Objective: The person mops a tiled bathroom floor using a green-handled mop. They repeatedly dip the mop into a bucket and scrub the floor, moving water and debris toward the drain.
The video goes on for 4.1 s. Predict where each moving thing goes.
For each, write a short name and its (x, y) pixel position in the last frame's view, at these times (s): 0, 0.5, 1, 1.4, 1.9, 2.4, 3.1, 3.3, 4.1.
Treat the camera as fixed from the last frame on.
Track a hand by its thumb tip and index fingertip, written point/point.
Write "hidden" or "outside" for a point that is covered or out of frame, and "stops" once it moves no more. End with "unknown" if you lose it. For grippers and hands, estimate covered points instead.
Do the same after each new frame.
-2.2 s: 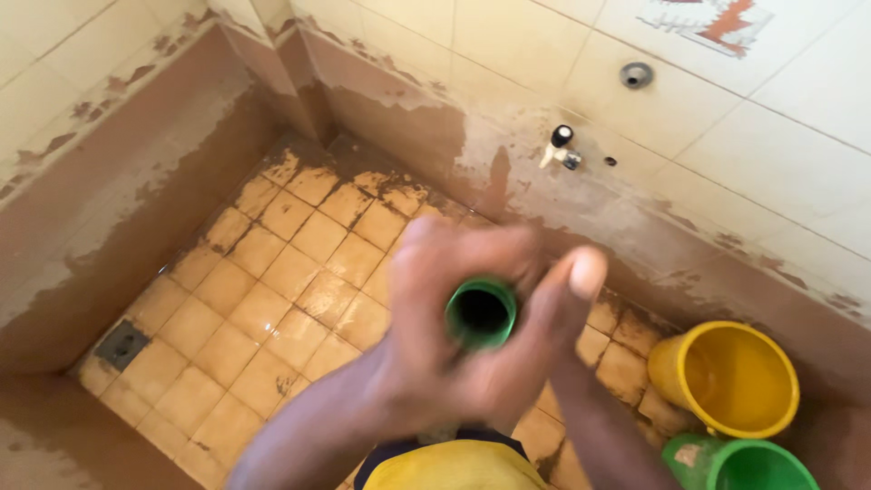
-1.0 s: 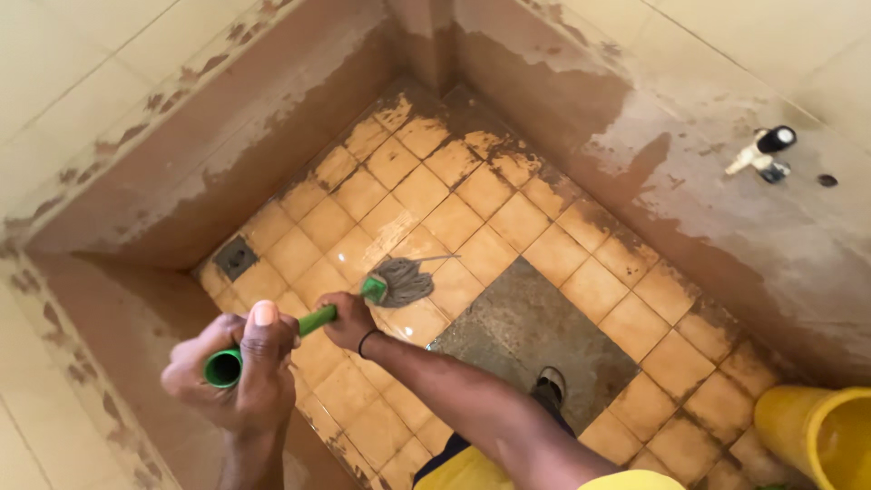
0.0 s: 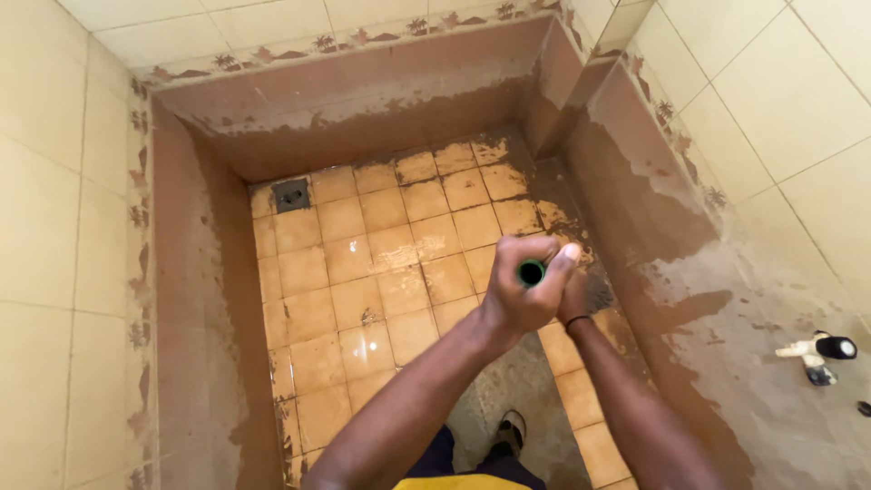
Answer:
green-handled string mop: (532, 274) (402, 295) (365, 326) (587, 459) (570, 355) (374, 404) (491, 391) (508, 306) (519, 215)
left hand: (574, 249)/(551, 280) (425, 277)/(410, 288) (431, 371)/(410, 402) outside (591, 361)/(572, 388) (402, 405)/(384, 451) (564, 368)/(517, 423) (841, 312)/(771, 309) (552, 170)/(547, 205)
right hand: (536, 256)/(537, 258) (390, 301)/(389, 293) (346, 299)/(337, 300) (525, 328)/(517, 336) (543, 341)/(550, 340) (368, 390)/(370, 382) (398, 355)/(389, 343) (499, 296)/(482, 280) (515, 216)/(504, 220)

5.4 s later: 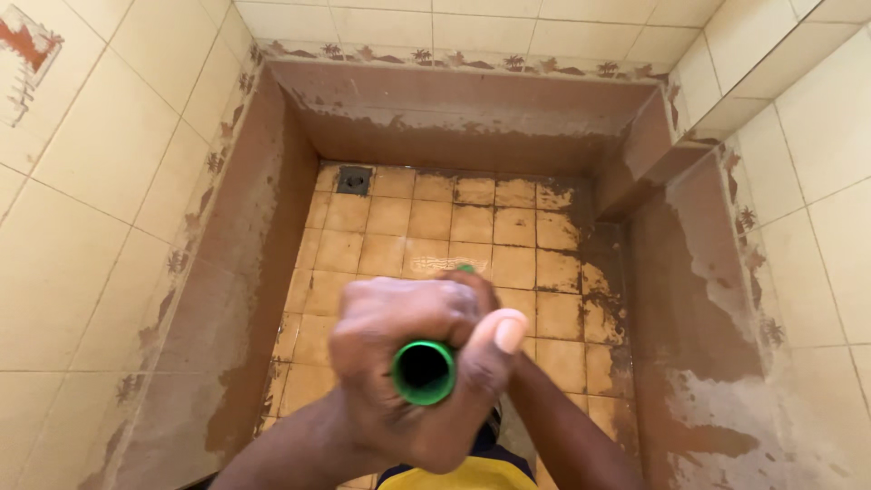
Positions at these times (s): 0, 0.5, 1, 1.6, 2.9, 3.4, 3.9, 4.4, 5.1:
green-handled string mop: (426, 365) (491, 272) (314, 303) (308, 304) (296, 351) (266, 308) (307, 313) (352, 288) (308, 258)
left hand: (503, 315)/(463, 356) (517, 240)/(499, 263) (279, 288)/(264, 299) (306, 282)/(307, 315) (294, 243)/(289, 290) (260, 257)/(244, 312) (371, 228)/(345, 263) (427, 239)/(386, 262) (337, 214)/(315, 243)
right hand: (456, 298)/(450, 306) (490, 259)/(483, 263) (327, 313)/(323, 303) (310, 333)/(311, 314) (305, 291)/(296, 280) (273, 278)/(267, 273) (333, 252)/(329, 243) (349, 263)/(344, 252) (316, 244)/(298, 249)

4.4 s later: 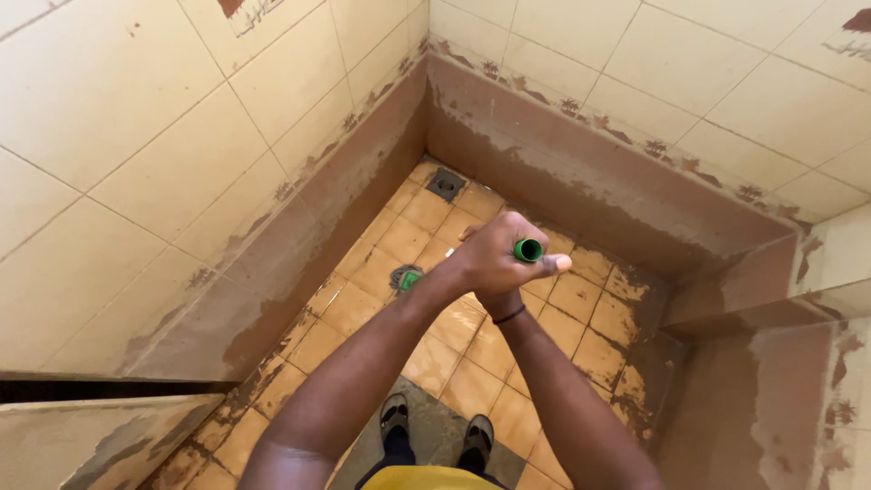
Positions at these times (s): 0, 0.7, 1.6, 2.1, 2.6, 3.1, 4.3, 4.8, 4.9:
green-handled string mop: (470, 265) (445, 222) (456, 185) (406, 205) (424, 232) (422, 283) (515, 167) (456, 151) (448, 148)
left hand: (569, 253)/(517, 256) (509, 194)/(472, 211) (467, 146)/(435, 162) (422, 167)/(403, 203) (448, 201)/(429, 229) (500, 227)/(451, 247) (535, 147)/(499, 162) (475, 109)/(462, 156) (469, 108)/(452, 156)
right hand: (472, 244)/(470, 232) (447, 215)/(427, 212) (417, 225)/(420, 209) (393, 228)/(393, 220) (427, 218)/(409, 227) (419, 251)/(415, 245) (465, 202)/(475, 182) (433, 215)/(434, 202) (420, 217)/(418, 203)

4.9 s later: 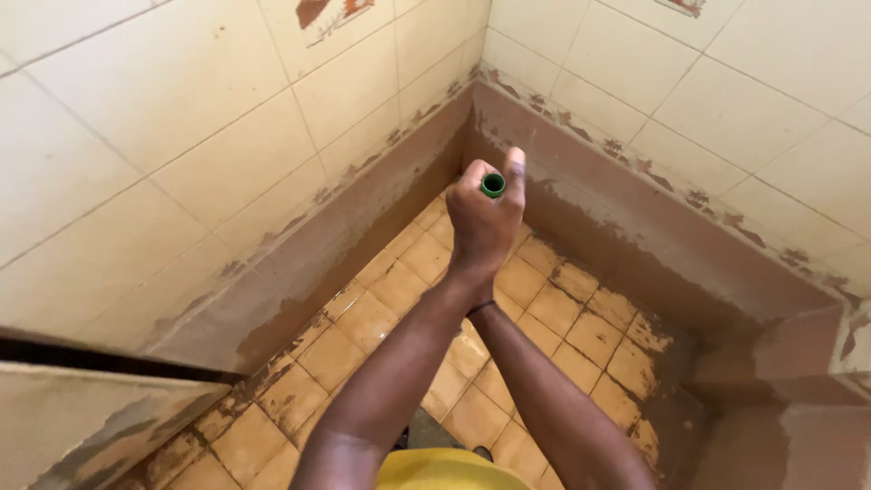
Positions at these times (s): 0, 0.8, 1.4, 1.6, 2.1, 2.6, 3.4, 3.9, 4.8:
green-handled string mop: (491, 188) (476, 340) (443, 318) (405, 329) (371, 339) (377, 328) (441, 339) (513, 260) (516, 246)
left hand: (523, 156)/(499, 198) (553, 320)/(519, 318) (496, 340)/(474, 341) (453, 354)/(418, 359) (369, 306)/(377, 333) (372, 286)/(376, 309) (532, 270)/(507, 303) (556, 289)/(503, 319) (555, 241)/(527, 276)
right hand: (451, 247)/(452, 234) (455, 301)/(455, 285) (419, 327)/(432, 306) (400, 336)/(400, 325) (375, 330)/(385, 330) (390, 305)/(382, 325) (449, 285)/(456, 296) (445, 280)/(449, 283) (458, 275)/(466, 258)

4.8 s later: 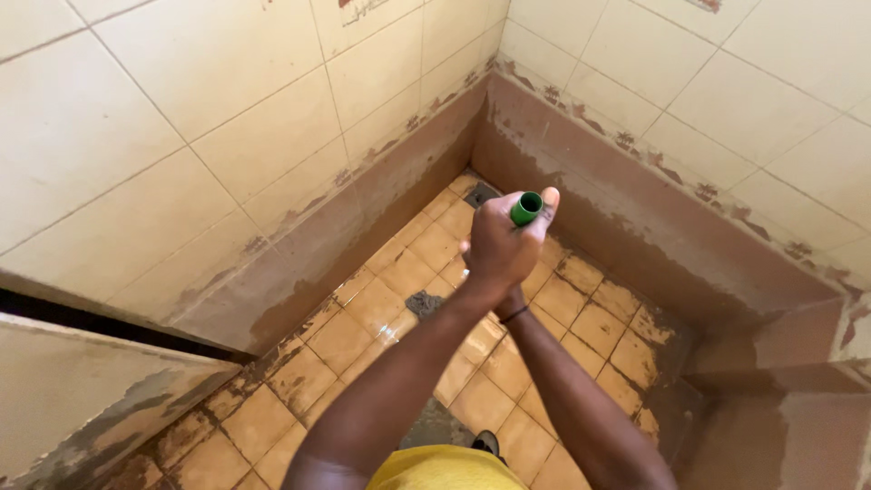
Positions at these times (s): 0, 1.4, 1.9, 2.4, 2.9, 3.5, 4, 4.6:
green-handled string mop: (521, 215) (494, 237) (507, 230) (544, 181) (635, 129) (517, 259) (606, 277) (590, 239)
left hand: (561, 198)/(534, 233) (521, 221)/(483, 219) (535, 221)/(498, 231) (585, 170)/(558, 176) (723, 116)/(684, 116) (729, 252)/(678, 237) (672, 295)/(634, 286) (662, 247)/(600, 266)
right hand: (463, 248)/(471, 233) (454, 256)/(455, 243) (473, 243)/(467, 234) (502, 199)/(494, 188) (536, 179)/(535, 176) (546, 222)/(543, 217) (544, 272)/(538, 264) (549, 256)/(537, 245)

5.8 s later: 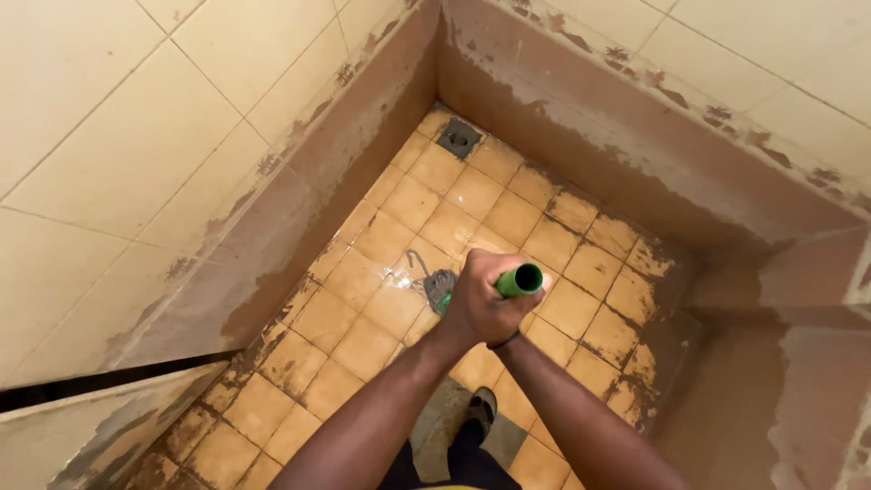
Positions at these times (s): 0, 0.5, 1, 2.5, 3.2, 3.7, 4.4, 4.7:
green-handled string mop: (506, 286) (503, 275) (517, 256) (488, 284) (362, 376) (525, 373) (634, 352) (487, 337)
left hand: (549, 285)/(519, 294) (537, 252)/(511, 261) (556, 266)/(523, 278) (493, 291)/(488, 279) (369, 341)/(351, 344) (538, 352)/(519, 348) (604, 346)/(591, 336) (481, 321)/(472, 311)
right hand: (499, 284)/(477, 274) (494, 283)/(479, 280) (508, 275)/(509, 251) (447, 291)/(450, 296) outside/(335, 454) (556, 425)/(551, 414) (594, 377)/(617, 385) (423, 373)/(439, 364)

